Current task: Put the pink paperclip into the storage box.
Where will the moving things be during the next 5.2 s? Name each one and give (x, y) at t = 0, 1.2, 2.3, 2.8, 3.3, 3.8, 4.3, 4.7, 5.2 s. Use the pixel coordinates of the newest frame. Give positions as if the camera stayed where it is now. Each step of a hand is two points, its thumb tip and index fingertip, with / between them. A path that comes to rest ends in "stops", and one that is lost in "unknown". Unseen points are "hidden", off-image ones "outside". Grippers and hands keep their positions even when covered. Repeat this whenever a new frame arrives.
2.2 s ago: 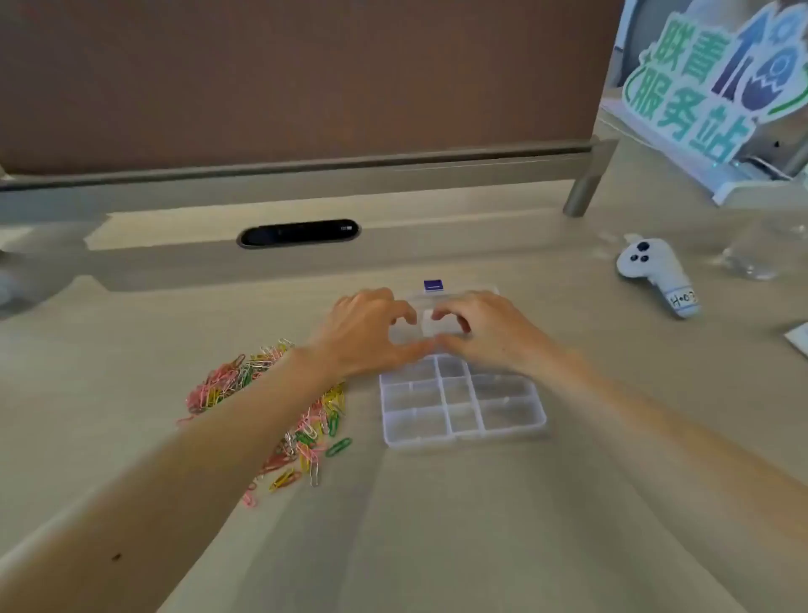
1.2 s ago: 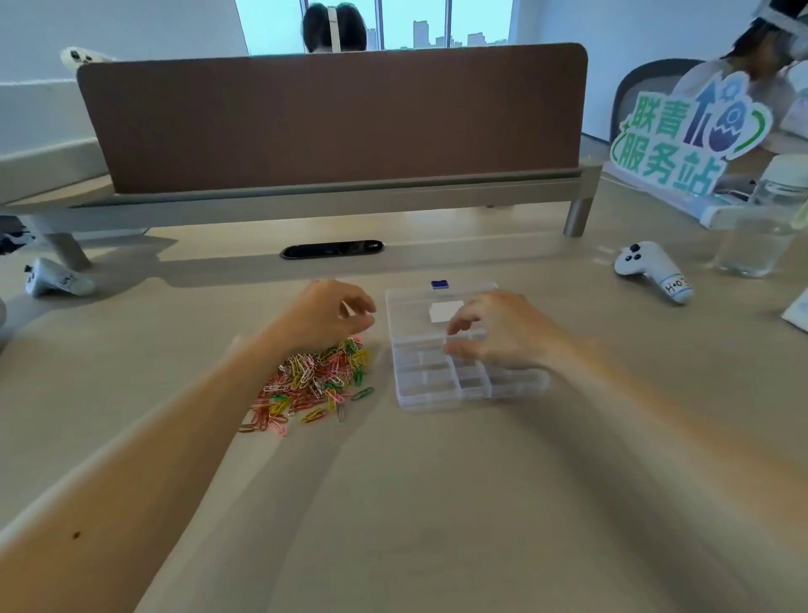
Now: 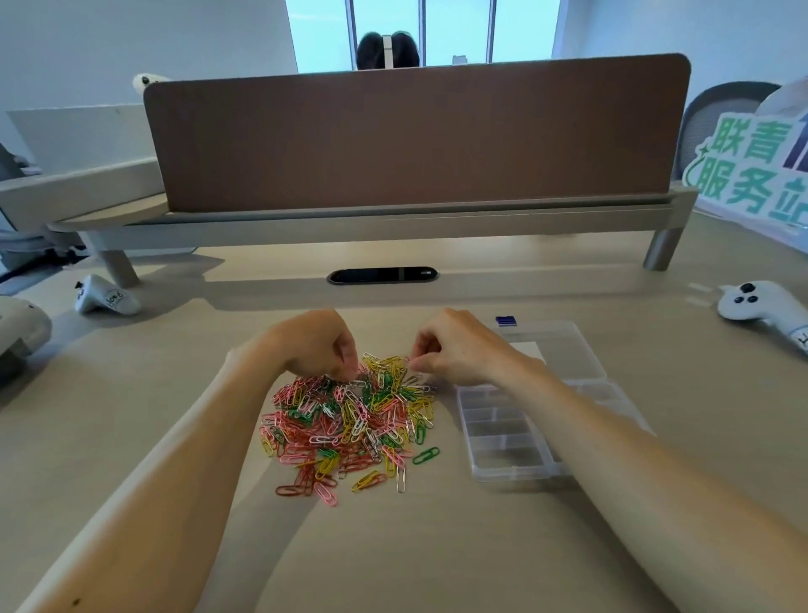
pink paperclip: hidden (365, 366) (483, 395) (476, 389) stops
pink paperclip: hidden (404, 368) (495, 386) stops
pink paperclip: hidden hidden hidden hidden hidden hidden hidden (403, 420) (439, 367)
left hand: (351, 374)/(356, 375) (361, 364)/(357, 363) (467, 386)/(488, 373) (409, 378)/(412, 371) (359, 412)/(367, 404) (369, 417)/(363, 414) (375, 415)/(377, 410) (386, 435)/(385, 428) (391, 434)/(392, 430)
right hand: (406, 364)/(411, 364) (399, 363)/(405, 362) (501, 379)/(484, 369) (456, 362)/(453, 360) (387, 401)/(384, 402) (399, 398)/(389, 397) (395, 425)/(395, 418) (405, 414)/(412, 416) (437, 371)/(451, 376)

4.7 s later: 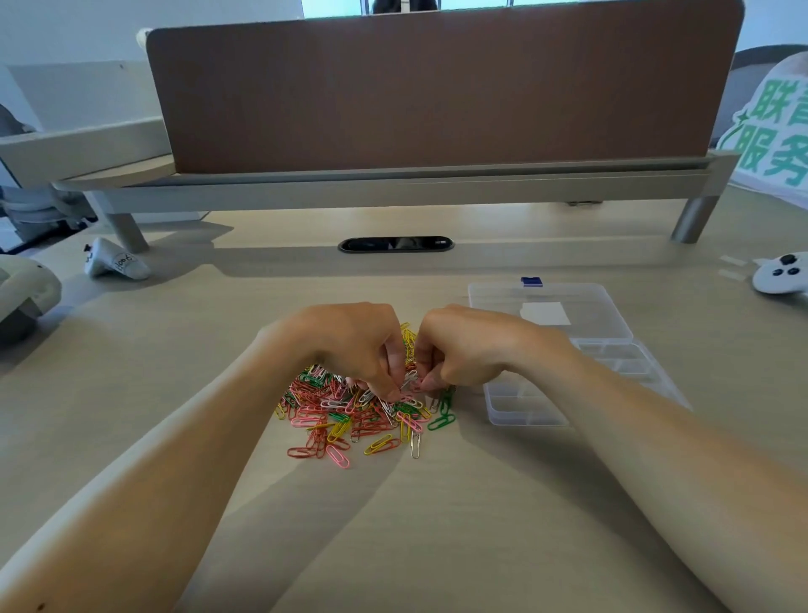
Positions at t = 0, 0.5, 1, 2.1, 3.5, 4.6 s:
pink paperclip: (418, 386) (457, 332) (502, 339) (514, 355) hidden hidden
pink paperclip: hidden (407, 400) (409, 401) (505, 332) hidden hidden
pink paperclip: hidden hidden hidden (409, 423) (410, 411) (396, 385)
left hand: (400, 400)/(399, 393) (405, 400)/(407, 396) (408, 403)/(407, 398) (507, 339)/(518, 328) (393, 403)/(397, 393) (310, 432)/(309, 421)
right hand: (419, 380)/(428, 382) (454, 336)/(469, 342) (507, 340)/(515, 344) (527, 314)/(522, 315) (411, 413)/(411, 405) (397, 386)/(397, 385)

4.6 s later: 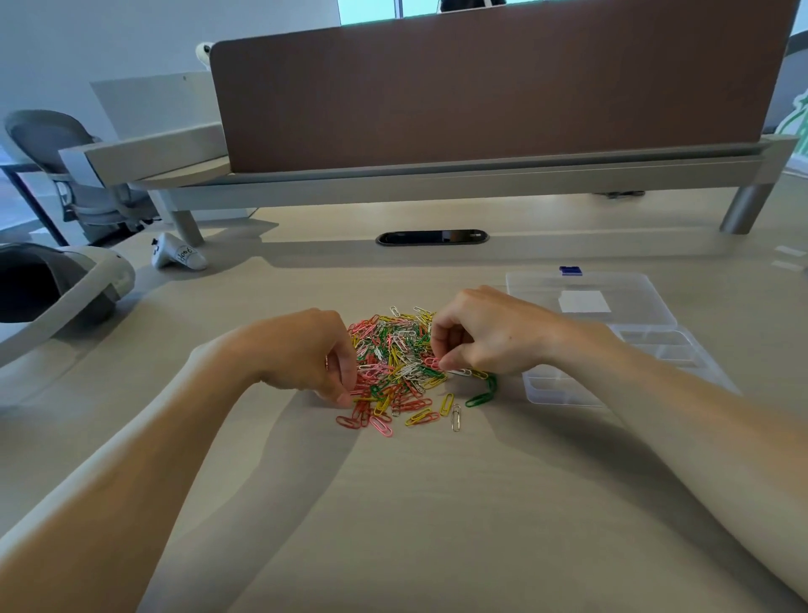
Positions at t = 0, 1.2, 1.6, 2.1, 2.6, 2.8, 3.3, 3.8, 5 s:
pink paperclip: (434, 364) (436, 361) (441, 356) (451, 346) (489, 316) (523, 307) (565, 322) (546, 326) (562, 326)
pink paperclip: (381, 426) (385, 429) (390, 433) (396, 429) (409, 372) (457, 327) (539, 313) hidden hidden
pink paperclip: hidden hidden hidden hidden hidden hidden hidden (466, 346) (537, 320)
left hand: (354, 404)/(353, 394) (382, 426)/(396, 417) (399, 435)/(392, 429) (399, 429)/(401, 431) (413, 367)/(415, 367) (456, 337)/(460, 324) (531, 317)/(538, 309) (464, 339)/(463, 341) (542, 314)/(551, 312)
right hand: (435, 365)/(435, 363) (438, 362)/(438, 361) (441, 358)/(444, 357) (452, 347)/(452, 347) (490, 320)/(497, 322) (530, 315)/(534, 313) (575, 326)/(570, 319) (557, 330)/(553, 325) (572, 323)/(558, 313)

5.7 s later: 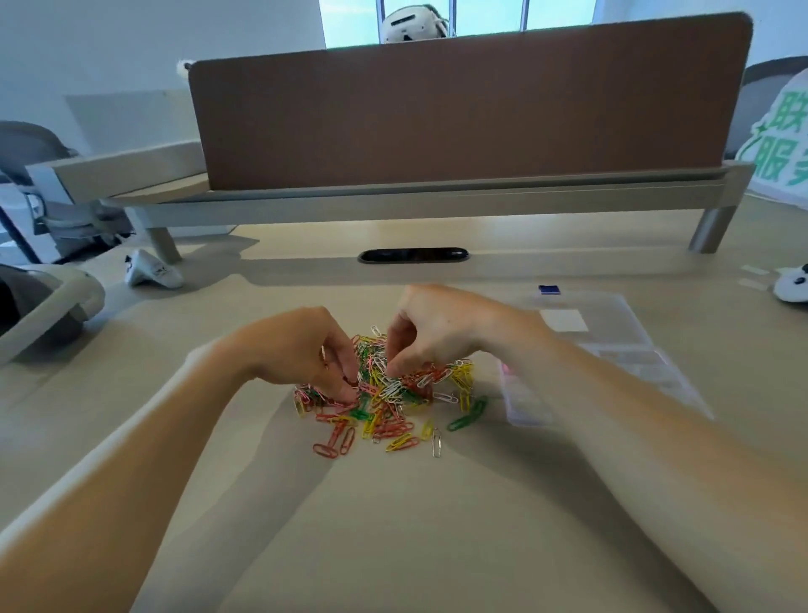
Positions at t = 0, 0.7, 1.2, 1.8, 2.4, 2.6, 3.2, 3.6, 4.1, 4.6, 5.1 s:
pink paperclip: hidden hidden (356, 393) (354, 394) (360, 377) (359, 374) (435, 345) (434, 358) (428, 361) (424, 367) (424, 367)
pink paperclip: hidden hidden hidden hidden hidden hidden hidden (338, 398) (318, 380) (331, 397) (333, 402)
left hand: (356, 396)/(358, 384) (321, 375)/(324, 373) (329, 397)/(332, 387) (330, 381)/(329, 374) (336, 397)/(335, 394) (336, 395)/(333, 393) (333, 392)/(337, 393) (334, 405)/(340, 396) (311, 384)/(312, 381) (332, 402)/(330, 397) (325, 405)/(326, 402)
right hand: (382, 373)/(388, 367) (348, 391)/(346, 385) (358, 387)/(358, 386) (352, 393)/(350, 388) (358, 374)/(357, 375) (357, 372)/(358, 372) (431, 346)/(432, 349) (430, 358)/(431, 359) (426, 361)/(427, 363) (420, 367)/(419, 370) (422, 365)/(421, 370)

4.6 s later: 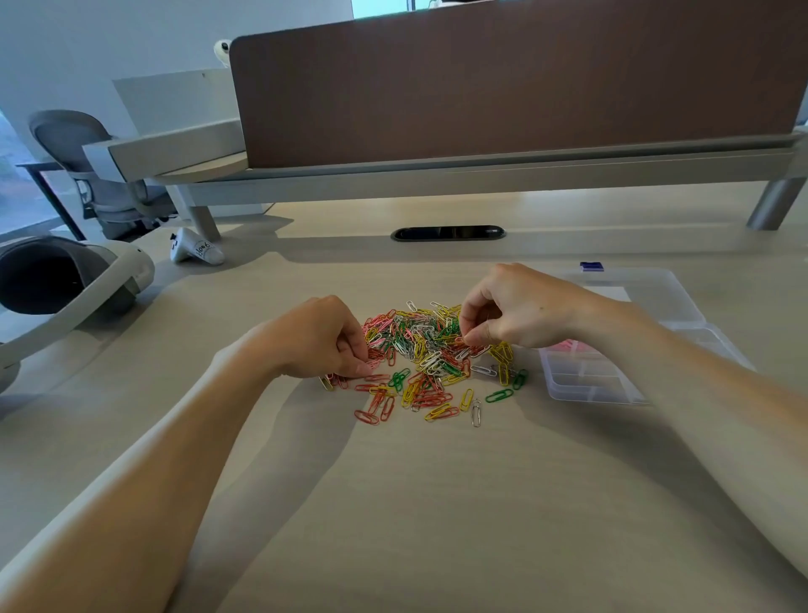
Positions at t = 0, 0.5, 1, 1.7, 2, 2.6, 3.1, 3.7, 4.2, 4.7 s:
pink paperclip: (463, 340) (463, 340) (519, 308) hidden hidden hidden hidden hidden hidden hidden
pink paperclip: (370, 368) (372, 372) (478, 307) hidden hidden hidden hidden hidden hidden hidden
pink paperclip: hidden hidden hidden hidden hidden hidden (355, 328) (345, 301) (345, 294) (353, 310)
left hand: (371, 372)/(369, 367) (364, 375)/(366, 371) (471, 313)/(474, 313) (533, 303)/(544, 294) (402, 313)/(407, 308) (354, 335)/(353, 329) (350, 328)/(351, 328) (336, 306)/(344, 299) (338, 299)/(341, 295) (345, 316)/(352, 310)
right hand: (459, 340)/(458, 342) (461, 338)/(460, 342) (519, 307)/(527, 314) (572, 310)/(569, 302) (476, 308)/(473, 307) (402, 336)/(402, 331) (375, 324)/(373, 320) (389, 302)/(386, 309) (370, 293)/(362, 288) (371, 306)/(375, 304)

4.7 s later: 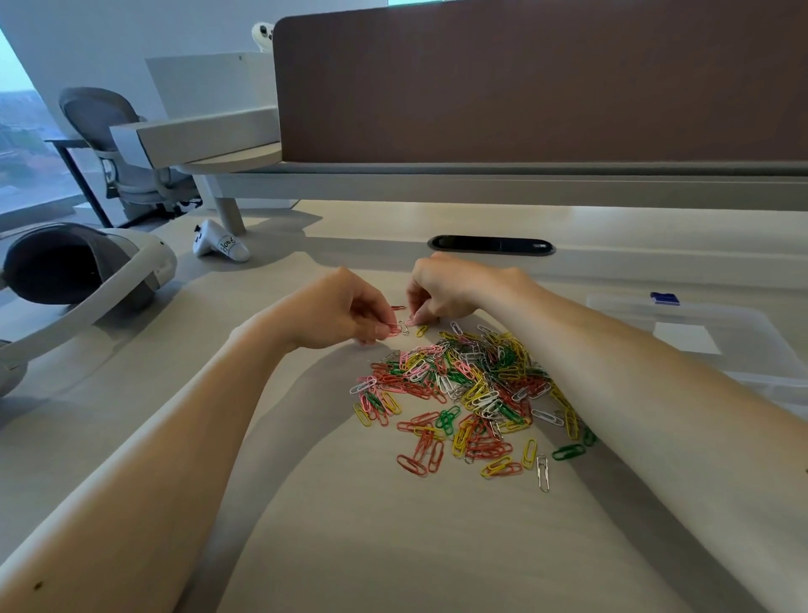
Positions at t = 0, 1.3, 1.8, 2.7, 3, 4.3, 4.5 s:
pink paperclip: (394, 330) (405, 336) (615, 337) hidden hidden hidden hidden
pink paperclip: (412, 321) (434, 329) (633, 342) hidden hidden hidden hidden
pink paperclip: hidden hidden hidden hidden hidden (372, 395) (384, 383)
left hand: (384, 336)/(393, 329) (396, 341)/(396, 341) (615, 341)/(607, 336) (445, 309)/(456, 306) (413, 335)/(427, 322) (370, 391)/(376, 375) (379, 377)/(383, 376)
right hand: (411, 324)/(416, 323) (434, 329)/(438, 333) (638, 347)/(639, 344) (551, 326)/(553, 329) (460, 332)/(461, 330) (462, 352)/(452, 352) (464, 351)/(452, 361)

